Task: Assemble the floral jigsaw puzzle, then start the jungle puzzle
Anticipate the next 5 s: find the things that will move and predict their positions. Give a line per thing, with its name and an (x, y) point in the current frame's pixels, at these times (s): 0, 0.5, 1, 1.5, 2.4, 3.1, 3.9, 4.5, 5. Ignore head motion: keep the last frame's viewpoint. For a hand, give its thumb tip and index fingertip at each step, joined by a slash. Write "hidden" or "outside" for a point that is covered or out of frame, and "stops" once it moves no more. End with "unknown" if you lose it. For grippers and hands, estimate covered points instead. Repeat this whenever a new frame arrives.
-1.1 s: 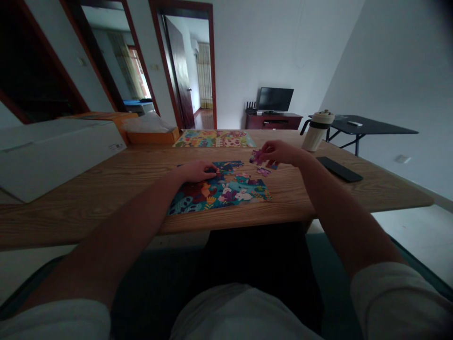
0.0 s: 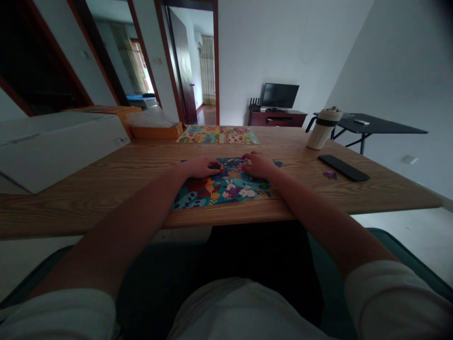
purple and pink puzzle piece: (267, 168) (267, 168) (267, 168) (267, 168) (265, 166) (264, 166) (254, 167) stops
right hand: (243, 165)/(242, 161) (241, 168)/(238, 166) (239, 167)/(237, 166) (274, 148)/(271, 146) (266, 169)/(263, 164) (263, 173)/(258, 166) (251, 169)/(251, 162) (257, 158)/(254, 156) (273, 167)/(273, 165)

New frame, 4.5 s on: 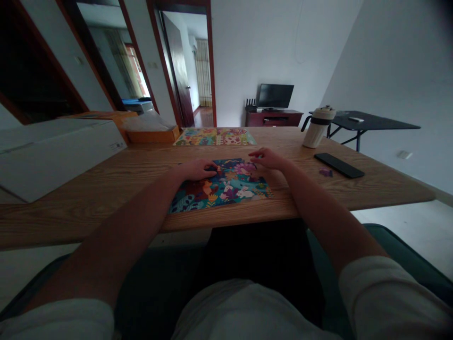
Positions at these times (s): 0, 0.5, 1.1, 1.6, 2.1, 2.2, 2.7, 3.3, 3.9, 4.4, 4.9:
dark teal puzzle piece: hidden (270, 163) (257, 161) (255, 148) (247, 158) (247, 155) (246, 157) stops
right hand: (254, 159)/(251, 157) (270, 167)/(270, 165) (258, 164)/(257, 161) (253, 149)/(252, 146) (250, 157)/(243, 155) (251, 158)/(243, 154) (251, 161)/(242, 157) (250, 161)/(243, 160) (249, 158)/(246, 157) (260, 159)/(260, 159) (263, 161)/(259, 153)

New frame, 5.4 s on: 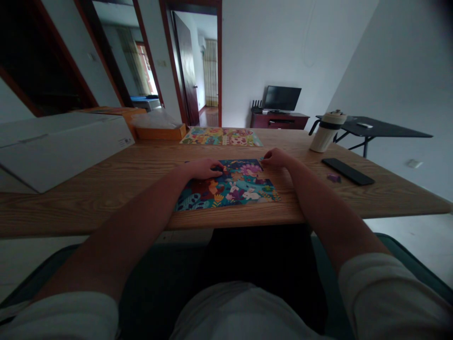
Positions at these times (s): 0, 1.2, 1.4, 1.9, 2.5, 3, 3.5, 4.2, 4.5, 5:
light blue patterned puzzle piece: (263, 161) (263, 168) (262, 170) (261, 169) (270, 168) (248, 165) (247, 166) (255, 161) (254, 163) (237, 171)
right hand: (262, 163)/(264, 163) (262, 165)/(263, 163) (262, 168)/(265, 164) (262, 171)/(261, 164) (263, 167)/(260, 166) (244, 167)/(247, 161) (242, 162)/(247, 159) (253, 156)/(257, 155) (248, 159)/(247, 158) (240, 175)/(238, 173)

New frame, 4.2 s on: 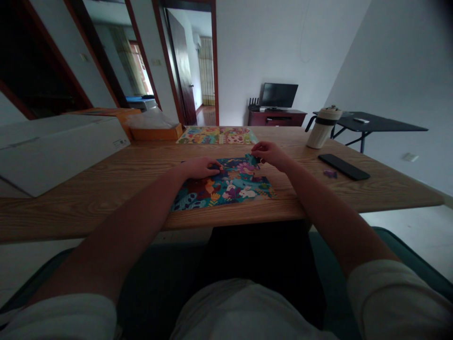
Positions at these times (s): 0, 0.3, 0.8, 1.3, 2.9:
light blue patterned puzzle piece: (251, 159) (251, 161) (234, 170) stops
left hand: (220, 172)/(222, 171) (220, 172)/(222, 171) (225, 175)/(226, 170) (225, 175)/(228, 171) (227, 176)/(231, 175)
right hand: (249, 154)/(253, 153) (244, 157)/(244, 156) (237, 174)/(235, 171) (242, 176)/(239, 171) (237, 176)/(232, 174)

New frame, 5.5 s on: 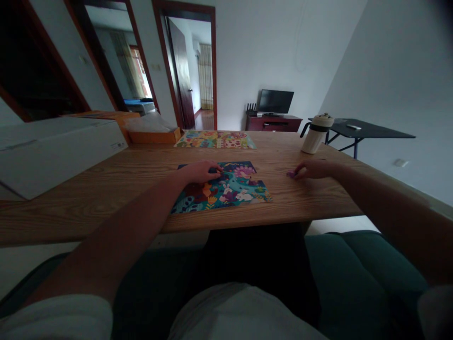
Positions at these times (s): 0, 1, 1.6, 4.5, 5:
dark floral jigsaw puzzle: (219, 186) (219, 186) (219, 186) hidden (119, 168)

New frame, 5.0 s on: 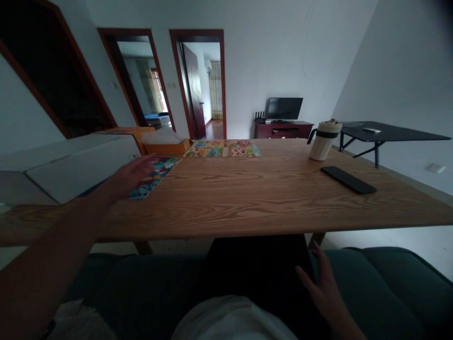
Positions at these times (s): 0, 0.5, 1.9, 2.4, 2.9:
yellow jungle animal jigsaw puzzle: (205, 148) (205, 148) (204, 150) (208, 170) (214, 210)
right hand: (304, 266)/(315, 244) (288, 261)/(304, 239) unknown

